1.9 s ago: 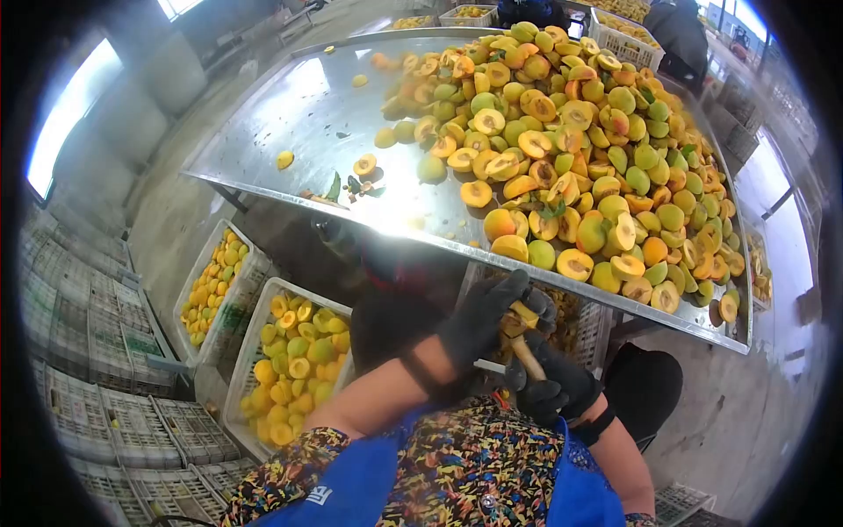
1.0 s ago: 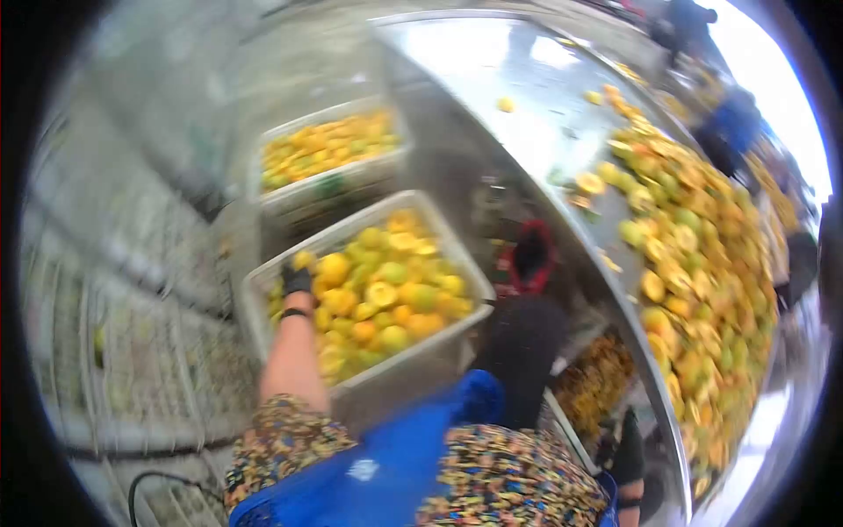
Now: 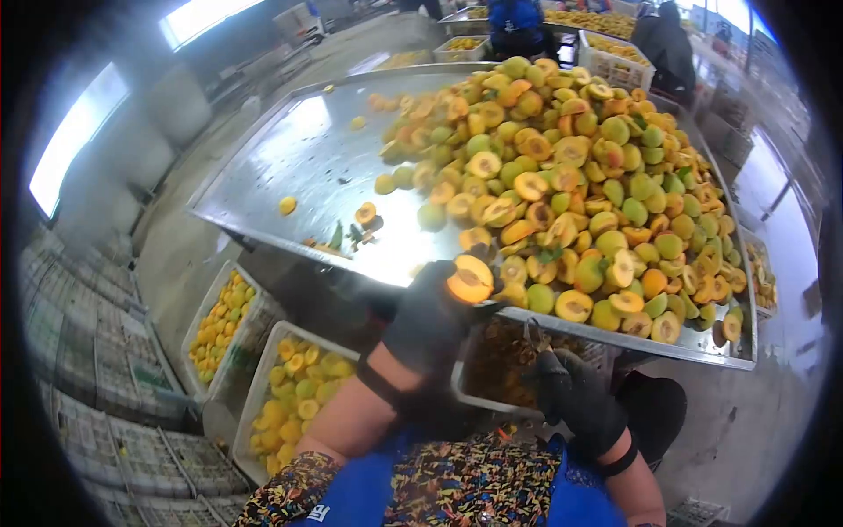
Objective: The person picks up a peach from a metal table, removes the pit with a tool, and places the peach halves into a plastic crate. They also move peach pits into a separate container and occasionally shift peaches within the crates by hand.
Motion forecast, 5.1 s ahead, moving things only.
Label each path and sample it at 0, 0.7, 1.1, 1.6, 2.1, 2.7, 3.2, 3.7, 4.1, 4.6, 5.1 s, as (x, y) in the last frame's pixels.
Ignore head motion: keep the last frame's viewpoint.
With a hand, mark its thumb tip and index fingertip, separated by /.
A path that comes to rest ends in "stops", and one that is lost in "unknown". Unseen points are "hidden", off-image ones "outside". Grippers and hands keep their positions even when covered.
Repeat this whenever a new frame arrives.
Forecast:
wooden-handled pitting tool: (543, 348) (482, 383) (496, 386) (482, 393) (476, 397) (480, 416) (547, 393) (503, 380) (528, 369) (517, 364) (474, 399)
orange-red peach half: (470, 278) (452, 372) (468, 362) (468, 372) (470, 370) (477, 377) (310, 351) hidden hidden hidden hidden
large yellow peach half: (512, 295) (512, 295) (512, 295) (512, 295) (512, 295) (512, 295) (512, 295) (512, 295) (512, 295) (456, 313) (421, 386)
left hand: (495, 294)/(492, 266) (487, 403)/(471, 341) (470, 351)/(487, 331) (470, 347)/(488, 341) (463, 351)/(486, 344) (481, 346)/(494, 365) (281, 343)/(300, 332) (315, 408)/(310, 401) (491, 302)/(484, 266) (481, 302)/(475, 283) (437, 394)/(434, 341)
right hand: (544, 355)/(533, 378) (477, 405)/(488, 388) (486, 400)/(494, 397) (478, 400)/(470, 419) (472, 399)/(462, 416) (490, 394)/(474, 444) (541, 385)/(548, 400) (497, 395)/(507, 397) (527, 376)/(537, 390) (515, 378)/(511, 384) (471, 414)/(482, 407)

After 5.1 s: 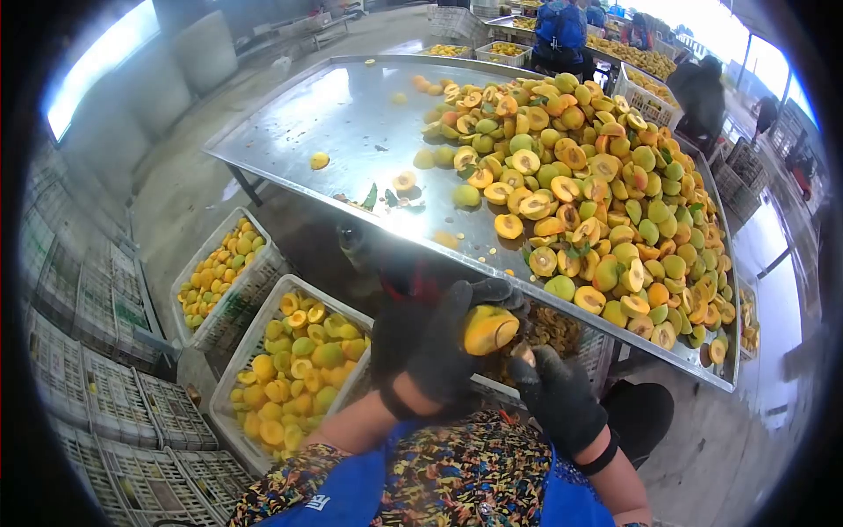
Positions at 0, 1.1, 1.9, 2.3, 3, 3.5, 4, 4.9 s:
wooden-handled pitting tool: (523, 353) (555, 334) (506, 353) (520, 345) hidden hidden hidden (536, 388)
large yellow peach half: (489, 329) (503, 304) (487, 330) (502, 323) (519, 322) (542, 330) (555, 336) (545, 349)
left hand: (507, 336)/(507, 288) (522, 328)/(511, 283) (516, 346)/(509, 306) (512, 303)/(519, 301) (538, 311)/(543, 287) (553, 297)/(561, 307) (553, 300)/(571, 308) (553, 348)/(569, 339)
right hand: (520, 367)/(528, 363) (541, 345)/(541, 347) (501, 367)/(512, 356) (514, 356)/(529, 349) (508, 368)/(496, 357) (509, 384)/(504, 353) (528, 376)/(505, 366) (549, 365)/(517, 368)

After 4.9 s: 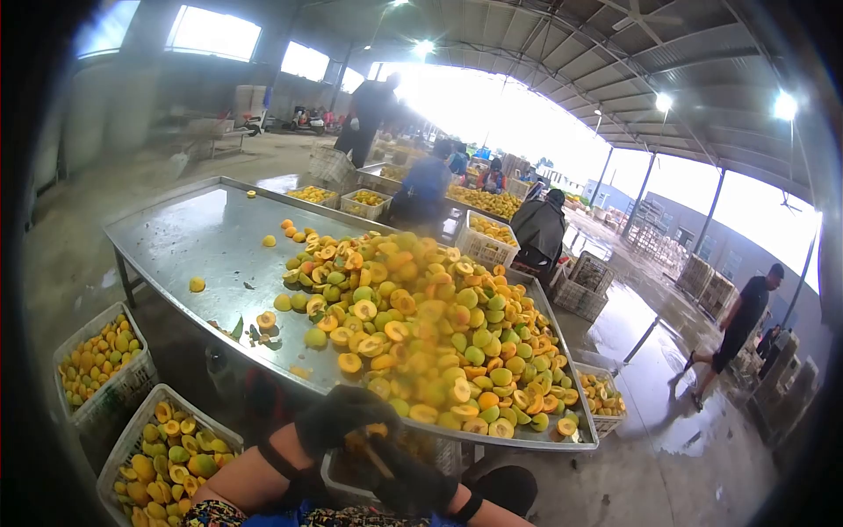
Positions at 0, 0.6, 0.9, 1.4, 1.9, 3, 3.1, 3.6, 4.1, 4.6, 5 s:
wooden-handled pitting tool: (377, 460) (381, 466) (395, 470) (415, 475) (390, 455) (387, 454) (390, 453) (405, 445) (339, 414) (344, 444) (358, 439)
large yellow peach half: (375, 431) (375, 439) (404, 450) (426, 444) (258, 406) hidden hidden hidden hidden hidden hidden
orange peach half: (349, 362) (349, 362) (349, 362) (349, 362) (349, 362) (349, 362) (349, 362) (365, 368) (325, 402) (330, 422) (339, 415)
left hand: (381, 429)/(392, 424) (378, 421)/(386, 431) (415, 441)/(414, 443) (425, 423)/(433, 433) (237, 392)/(249, 389) (213, 397)/(206, 383) (288, 372)/(289, 360) (367, 366)/(368, 351) (314, 388)/(326, 371) (329, 414)/(330, 398) (343, 405)/(355, 391)
right hand: (381, 442)/(360, 449) (391, 453)/(371, 465) (397, 483)/(383, 472) (412, 478)/(404, 464) (395, 471)/(397, 468) (381, 453)/(395, 464) (395, 460)/(392, 459) (405, 446)/(406, 448) (339, 421)/(341, 430) (336, 445)/(344, 444) (358, 435)/(334, 439)

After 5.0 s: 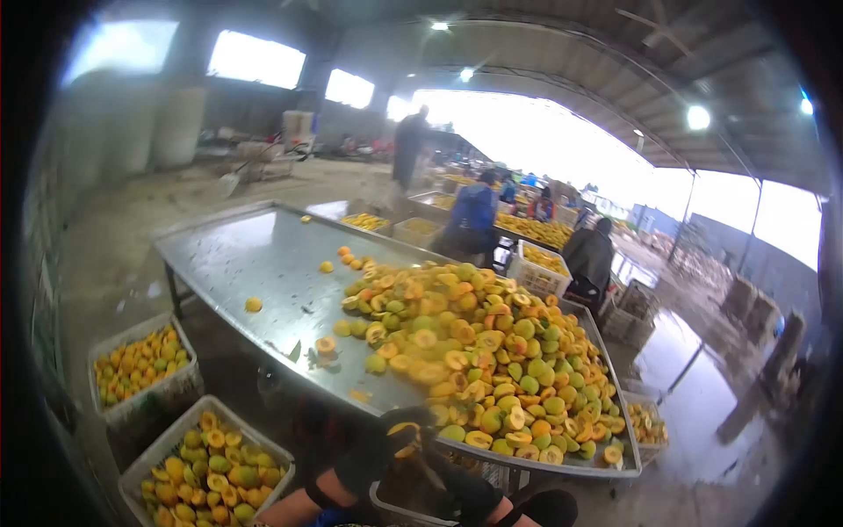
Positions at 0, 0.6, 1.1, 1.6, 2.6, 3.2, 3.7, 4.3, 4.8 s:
wooden-handled pitting tool: (424, 461) hidden hidden (465, 455) (452, 482) (455, 473) (451, 480) (456, 468) (463, 443)
orange peach half: (404, 439) (445, 444) (446, 449) (447, 434) (444, 452) (442, 449) hidden hidden hidden
orange peach half: (442, 388) (442, 388) (442, 388) (442, 388) (442, 388) (442, 388) (442, 388) (424, 359) (421, 402)
left hand: (415, 429)/(426, 417) (468, 418)/(481, 428) (472, 426)/(480, 424) (476, 437)/(470, 405) (458, 428)/(468, 441) (426, 419)/(438, 427) (258, 449)/(241, 431) (430, 378)/(440, 356) (436, 396)/(440, 385)
right hand: (425, 458)/(400, 461) (448, 494)/(437, 478) (453, 493)/(437, 479) (468, 460)/(456, 473) (462, 458)/(438, 490) (462, 471)/(451, 489) (451, 486)/(453, 486) (461, 479)/(457, 475) (463, 450)/(455, 448)

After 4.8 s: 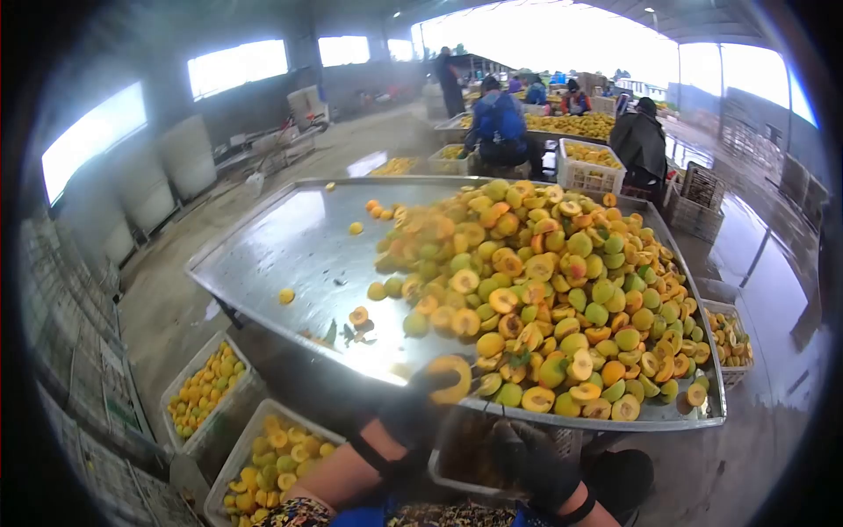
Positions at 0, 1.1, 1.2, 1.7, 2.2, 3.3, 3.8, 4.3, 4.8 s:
wooden-handled pitting tool: (502, 424) (471, 481) (467, 487) (462, 486) (475, 478) (496, 441) (527, 447) (464, 443) (452, 456)
orange peach half: (448, 378) (431, 446) (449, 450) (454, 444) (467, 448) hidden hidden hidden hidden
yellow-orange peach half: (490, 345) (490, 345) (490, 345) (490, 345) (490, 345) (490, 345) (491, 347) (446, 430) (442, 442)
left hand: (456, 374)/(465, 355) (451, 441)/(460, 428) (458, 447)/(466, 432) (470, 438)/(473, 430) (465, 440)/(476, 429) (305, 377)/(296, 363) (496, 346)/(496, 334) (462, 430)/(461, 403) (450, 433)/(453, 416)
right hand: (500, 437)/(494, 431) (464, 469)/(453, 494) (468, 471)/(454, 498) (465, 470)/(450, 503) (481, 458)/(480, 495) (492, 449)/(498, 468) (523, 451)/(524, 455) (463, 445)/(460, 461) (453, 456)/(445, 475)

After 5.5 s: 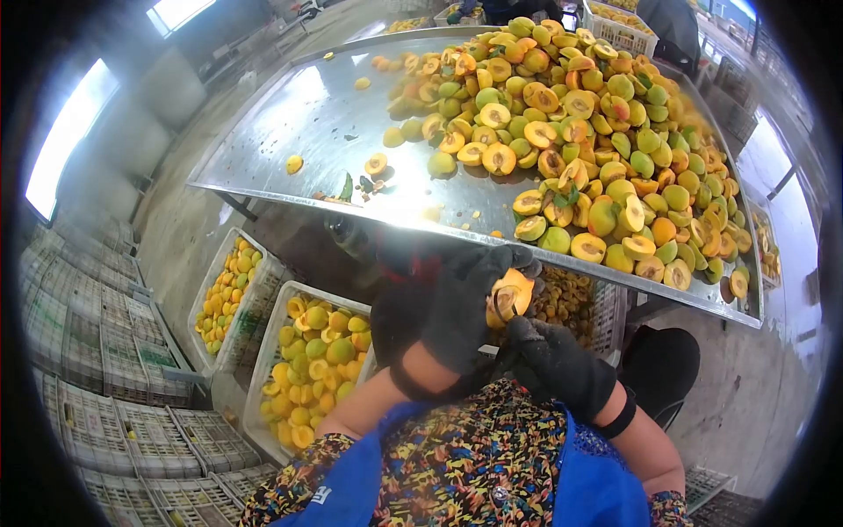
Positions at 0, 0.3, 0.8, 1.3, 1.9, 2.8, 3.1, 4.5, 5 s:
wooden-handled pitting tool: (514, 323) (521, 345) (543, 322) (550, 313) (530, 306) hidden hidden (575, 313) (543, 304)
yellow-orange peach half: (510, 298) (515, 302) (514, 268) (302, 317) hidden hidden hidden hidden hidden
left hand: (521, 282)/(520, 264) (527, 267)/(538, 274) (492, 235)/(506, 234) (326, 319)/(322, 309) (432, 296)/(437, 285) (556, 366)/(556, 359) (559, 360)/(560, 352) (553, 183)/(545, 165) (542, 292)/(531, 247)
right hand: (520, 316)/(501, 360) (527, 319)/(508, 378) (555, 310)/(552, 356) (560, 336)/(549, 321) (530, 318)/(546, 317) (571, 381)/(578, 380) (567, 379)/(576, 379) (573, 318)/(578, 322) (547, 311)/(539, 320)

